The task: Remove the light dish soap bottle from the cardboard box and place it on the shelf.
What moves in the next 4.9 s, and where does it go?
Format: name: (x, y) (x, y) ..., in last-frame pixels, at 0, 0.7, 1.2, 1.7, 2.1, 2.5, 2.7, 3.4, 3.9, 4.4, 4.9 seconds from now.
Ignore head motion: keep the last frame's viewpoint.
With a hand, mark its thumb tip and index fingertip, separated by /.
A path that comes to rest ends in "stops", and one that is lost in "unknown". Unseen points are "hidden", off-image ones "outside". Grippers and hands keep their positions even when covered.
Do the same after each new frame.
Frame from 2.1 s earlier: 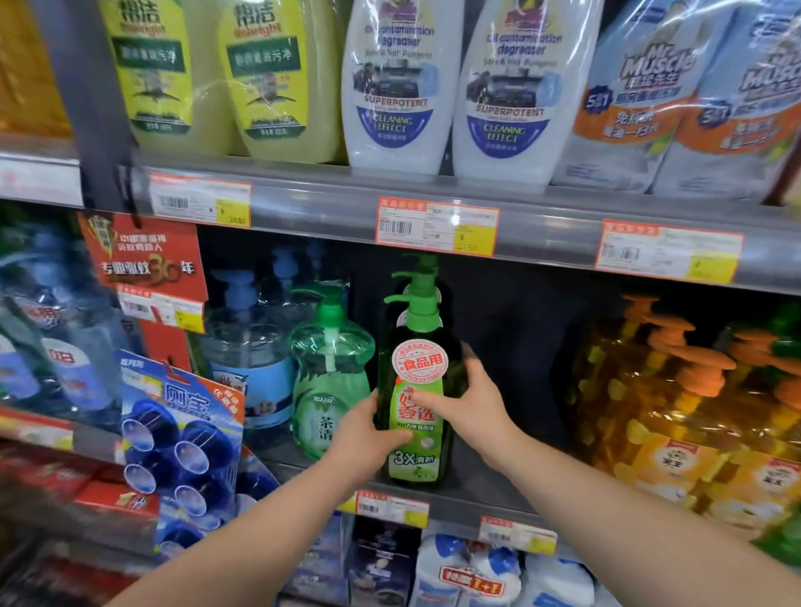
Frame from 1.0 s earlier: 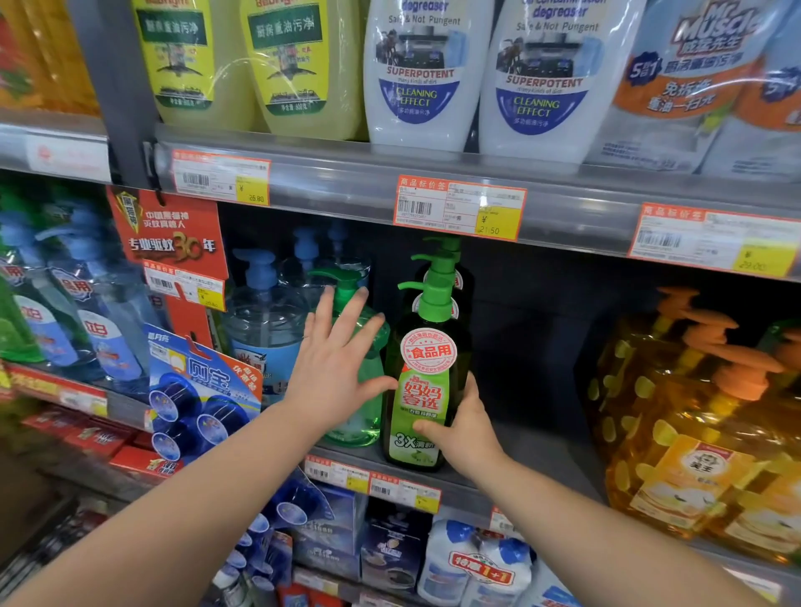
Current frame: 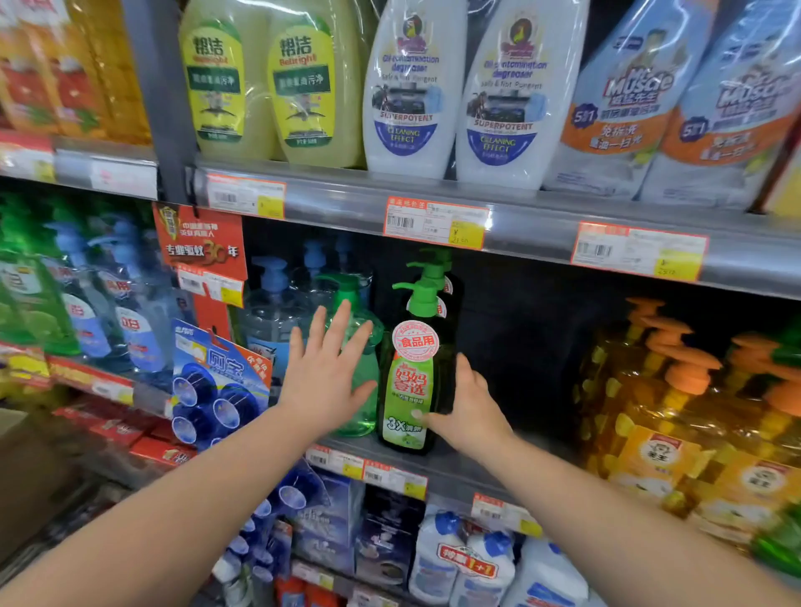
left hand: (372, 389)/(365, 327) (149, 558)/(134, 503) outside outside outside outside outside outside outside outside outside
right hand: (413, 414)/(451, 352) (218, 521)/(227, 449) outside outside outside outside outside outside outside outside outside

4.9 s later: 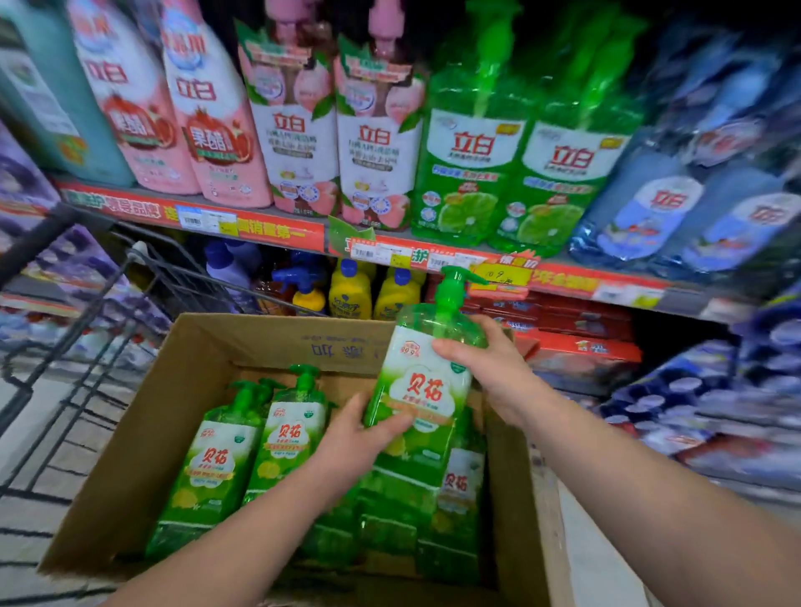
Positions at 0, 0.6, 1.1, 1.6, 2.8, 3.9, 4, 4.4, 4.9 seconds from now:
light green dish soap pump bottle: (421, 398) outside outside outside outside outside outside stops
left hand: (411, 409)/(382, 381) outside outside outside outside outside outside outside outside
right hand: (430, 345)/(454, 317) outside outside outside outside outside outside outside outside

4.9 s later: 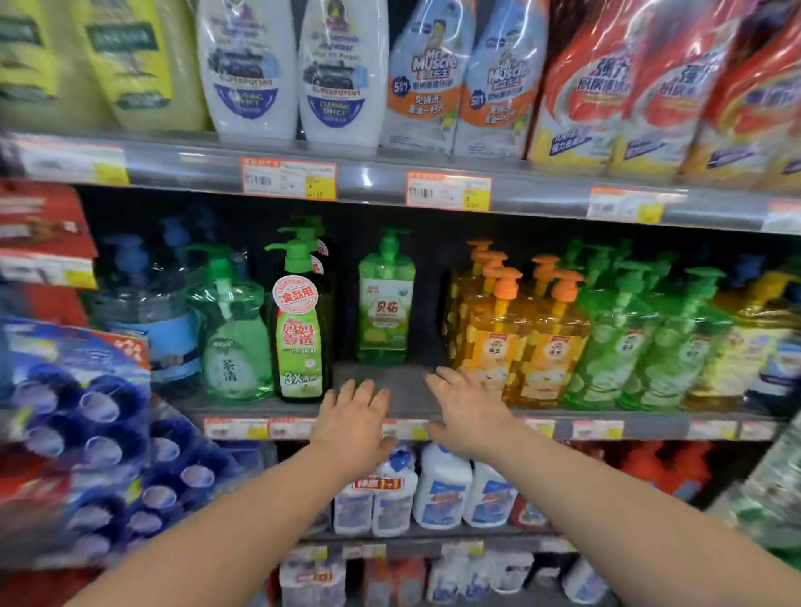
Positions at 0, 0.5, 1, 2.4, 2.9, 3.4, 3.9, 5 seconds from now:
left hand: (398, 434)/(385, 382) outside/(92, 591) unknown
right hand: (423, 422)/(425, 370) outside/(199, 526) unknown

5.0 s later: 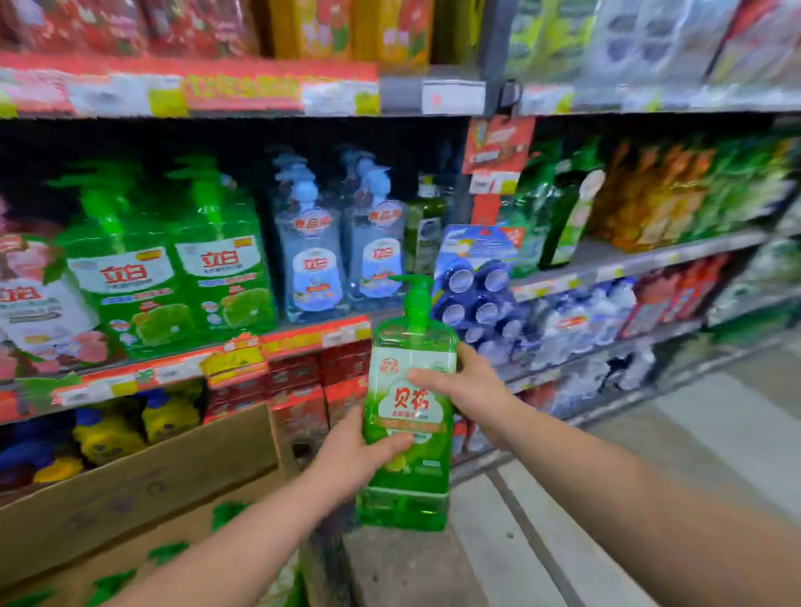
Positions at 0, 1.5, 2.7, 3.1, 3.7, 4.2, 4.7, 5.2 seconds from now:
light green dish soap pump bottle: hidden (587, 183) (587, 183) (590, 174) (571, 201) (568, 203) (569, 203) (597, 193)
light green dish soap pump bottle: (409, 415) (671, 241) (614, 205) (625, 205) (629, 203) (608, 198) (606, 197) (643, 184)
left hand: (418, 439)/(392, 411) (694, 243)/(654, 245) (617, 215)/(599, 199) (621, 174)/(598, 159) (588, 177)/(573, 162) (583, 179)/(570, 170) (597, 167)/(567, 168) (625, 178)/(609, 155)
right hand: (408, 381)/(418, 358) (675, 217)/(680, 209) (622, 199)/(609, 177) (629, 197)/(620, 171) (632, 193)/(624, 168) (615, 180)/(609, 165) (601, 185)/(598, 166) (637, 182)/(625, 157)

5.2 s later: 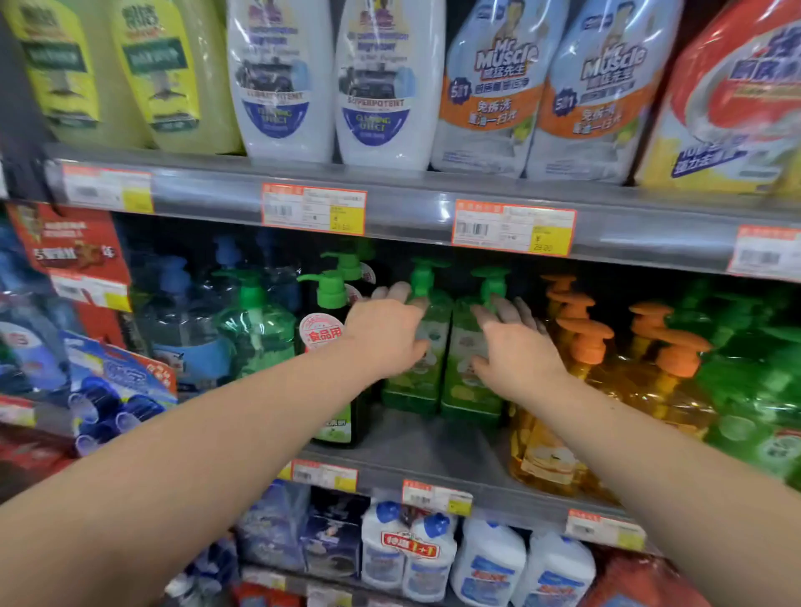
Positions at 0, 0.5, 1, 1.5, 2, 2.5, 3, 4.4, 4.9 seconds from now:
left hand: (430, 337)/(426, 290) (317, 454)/(307, 402) outside unknown
right hand: (470, 351)/(472, 301) (360, 439)/(360, 380) outside unknown

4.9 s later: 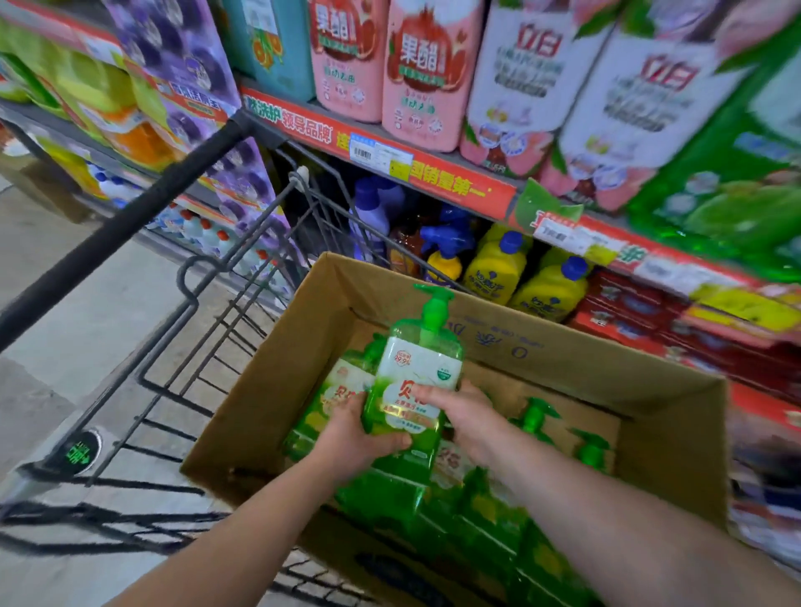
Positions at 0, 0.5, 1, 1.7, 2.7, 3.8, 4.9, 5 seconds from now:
light green dish soap pump bottle: (407, 411) (764, 590) hidden hidden hidden outside outside outside
left hand: (418, 440)/(377, 401) outside unknown
right hand: (405, 394)/(417, 382) outside/(793, 525) unknown

